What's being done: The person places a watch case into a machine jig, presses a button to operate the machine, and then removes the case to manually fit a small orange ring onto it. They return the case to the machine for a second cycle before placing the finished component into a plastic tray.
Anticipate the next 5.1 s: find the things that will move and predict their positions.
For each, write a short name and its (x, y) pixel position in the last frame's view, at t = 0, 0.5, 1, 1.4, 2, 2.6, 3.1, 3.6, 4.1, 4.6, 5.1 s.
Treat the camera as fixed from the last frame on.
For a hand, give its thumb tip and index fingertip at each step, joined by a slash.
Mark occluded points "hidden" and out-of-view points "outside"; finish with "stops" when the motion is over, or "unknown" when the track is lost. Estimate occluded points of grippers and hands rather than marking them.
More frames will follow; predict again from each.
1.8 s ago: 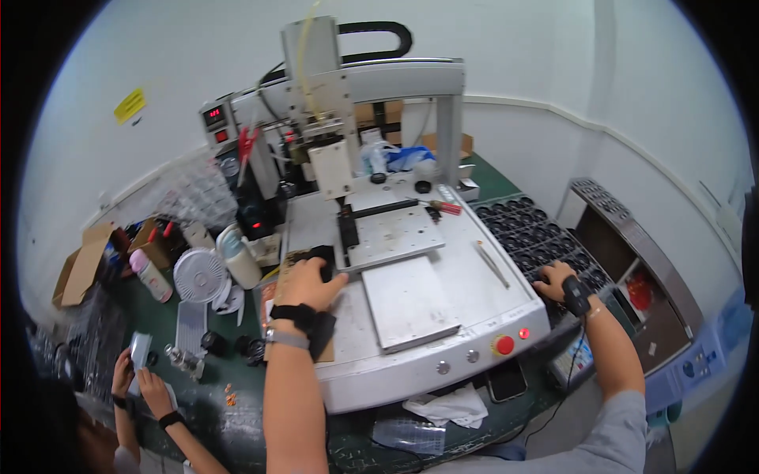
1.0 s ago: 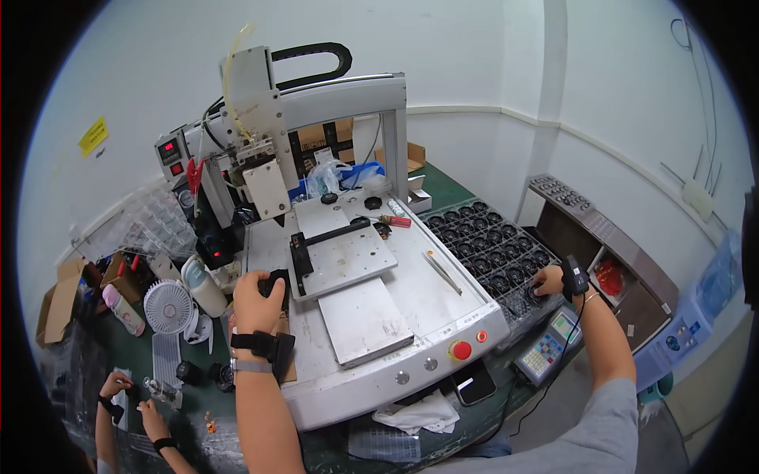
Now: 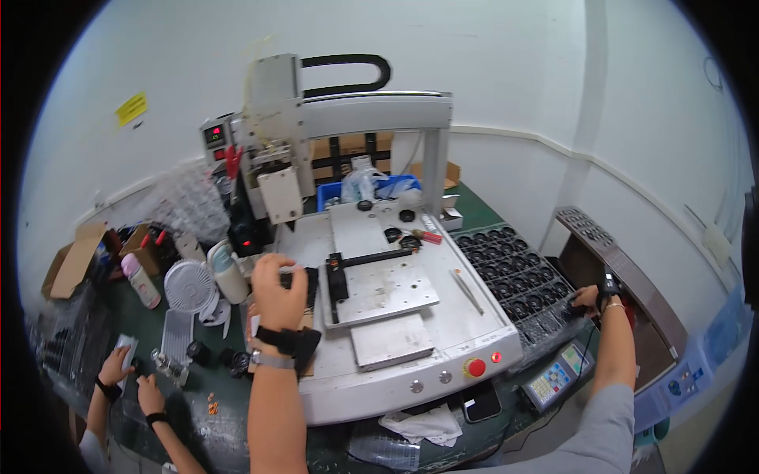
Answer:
black watch case: (574, 312) (571, 305) (387, 280) (380, 276) (386, 279) stops
black watch case: (578, 305) (571, 296) (391, 266) (387, 267) (380, 261) (381, 267) (383, 257) (386, 253) (392, 243) (391, 263) (381, 238)
left hand: (291, 271)/(285, 269) (304, 272)/(295, 268) (313, 277)/(305, 274) (327, 287)/(317, 281) (354, 289)/(331, 272) (390, 290)/(363, 269) (390, 289)/(360, 271) (392, 290)/(361, 262) (380, 279)/(356, 259) (393, 286)/(371, 267) (388, 244)/(382, 227)
right hand: (583, 311)/(568, 299) (559, 294)/(559, 281) (391, 268)/(393, 257) (385, 266)/(396, 267) (384, 256)/(385, 256) (379, 260)/(381, 259) (387, 251)/(385, 251) (390, 246)/(388, 246) (395, 238)/(394, 240) (396, 253)/(397, 251) (390, 259)/(390, 256)

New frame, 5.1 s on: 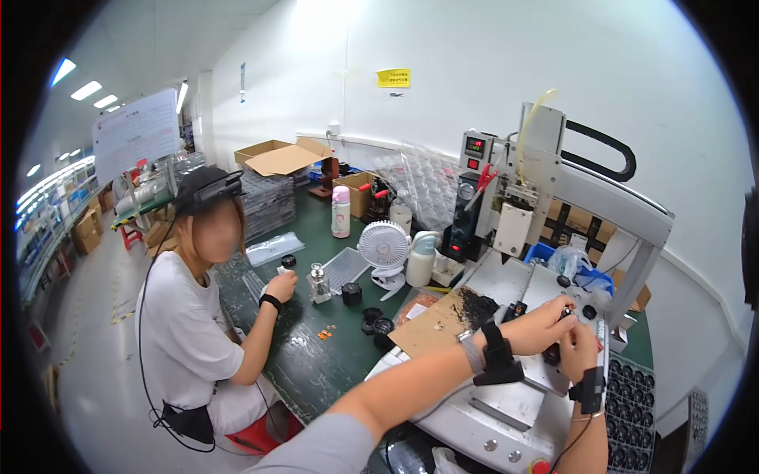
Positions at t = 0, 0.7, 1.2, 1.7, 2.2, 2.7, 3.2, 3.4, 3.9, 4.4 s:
black watch case: (551, 353) (534, 340) (530, 336) (531, 337) (536, 336) (536, 341) (540, 341) (539, 347) (536, 331) (546, 344)
black watch case: (567, 314) (537, 343) (537, 335) (534, 341) (540, 342) (540, 348) (545, 344) (545, 351) (552, 352) (561, 352)
left hand: (570, 321)/(574, 305) (530, 314)/(546, 324) (524, 317)/(540, 312) (528, 319)/(542, 307) (527, 313)/(547, 322) (531, 310)/(552, 338) (544, 337)/(550, 350) (542, 347)/(550, 354) (536, 354)/(541, 318) (524, 357)/(532, 334)
right hand: (560, 337)/(561, 334) (524, 356)/(542, 317) (528, 350)/(544, 316) (518, 356)/(544, 321) (521, 358)/(549, 320) (515, 365)/(542, 322) (522, 365)/(546, 322) (522, 369)/(541, 329) (551, 351)/(563, 336) (550, 360)/(568, 349)

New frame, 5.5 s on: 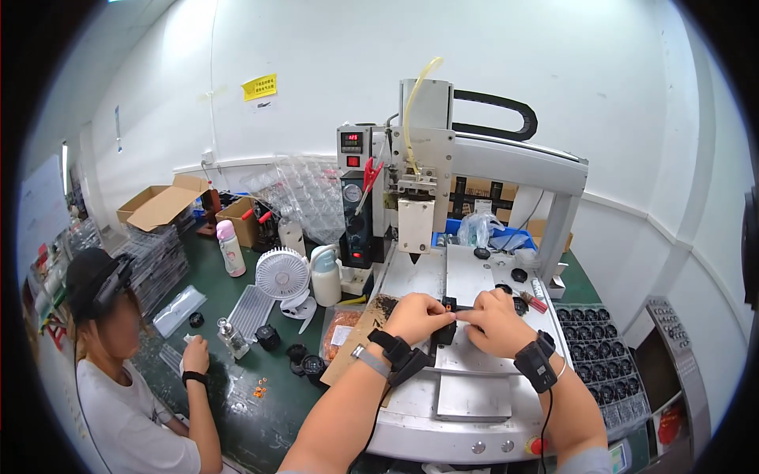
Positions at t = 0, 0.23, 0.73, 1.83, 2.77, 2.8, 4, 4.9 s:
black watch case: hidden hidden hidden (503, 331) (496, 320) (497, 321) (519, 308) (443, 317)
black watch case: (447, 324) (447, 325) (453, 300) (322, 337) (266, 428) (266, 428) hidden hidden
left hand: (453, 316)/(442, 318) (452, 316)/(442, 319) (456, 313)/(448, 307) (338, 344)/(324, 341) (274, 473)/(296, 455) (270, 459)/(287, 446) (455, 321)/(446, 288) (459, 346)/(453, 284)
right hand: (473, 329)/(460, 318) (474, 335)/(459, 323) (476, 335)/(468, 318) (494, 342)/(505, 321) (501, 334)/(502, 307) (495, 337)/(496, 310) (513, 316)/(522, 300) (451, 310)/(455, 304)

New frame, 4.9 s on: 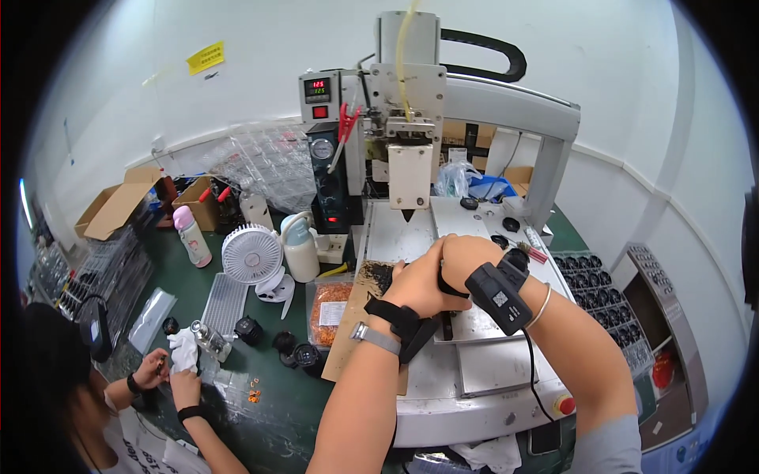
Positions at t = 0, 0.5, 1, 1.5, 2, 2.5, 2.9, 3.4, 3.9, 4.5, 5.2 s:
cardboard sheet with black glue stains: (358, 318) (358, 318) (358, 318) (358, 318) (379, 326) (379, 324) (380, 296) (386, 289) stops
left hand: (470, 311)/(453, 240) (467, 311)/(438, 236) (454, 309)/(436, 241) (451, 309)/(454, 262) (410, 289)/(394, 257) (410, 324)/(363, 263) (409, 285)/(353, 242) (408, 268)/(366, 248) (408, 267)/(358, 240) (412, 269)/(361, 239) unknown
right hand: (455, 271)/(457, 263) (471, 258)/(464, 256) (493, 301)/(473, 284) (504, 449)/(506, 415) (477, 449)/(499, 411) (476, 448)/(501, 410) (475, 448)/(505, 407) (477, 447)/(508, 408) unknown

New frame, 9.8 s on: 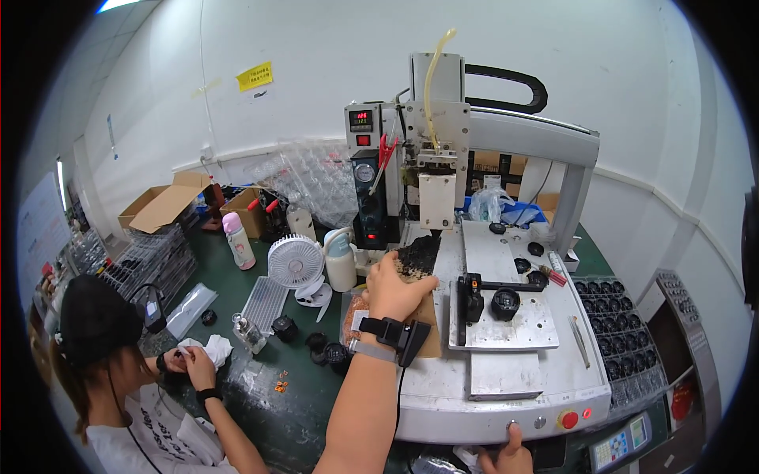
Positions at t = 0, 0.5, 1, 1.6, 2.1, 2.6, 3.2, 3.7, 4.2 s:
cardboard sheet with black glue stains: (419, 297) (421, 301) (427, 303) (429, 305) (430, 305) (430, 305) (433, 305) stops
left hand: (433, 282)/(393, 254) (435, 286)/(398, 255) (442, 289)/(405, 257) (444, 290)/(408, 257) (448, 292)/(411, 257) (447, 292)/(412, 256) (450, 294)/(412, 255) (454, 293)/(417, 253) (457, 292)/(418, 251)

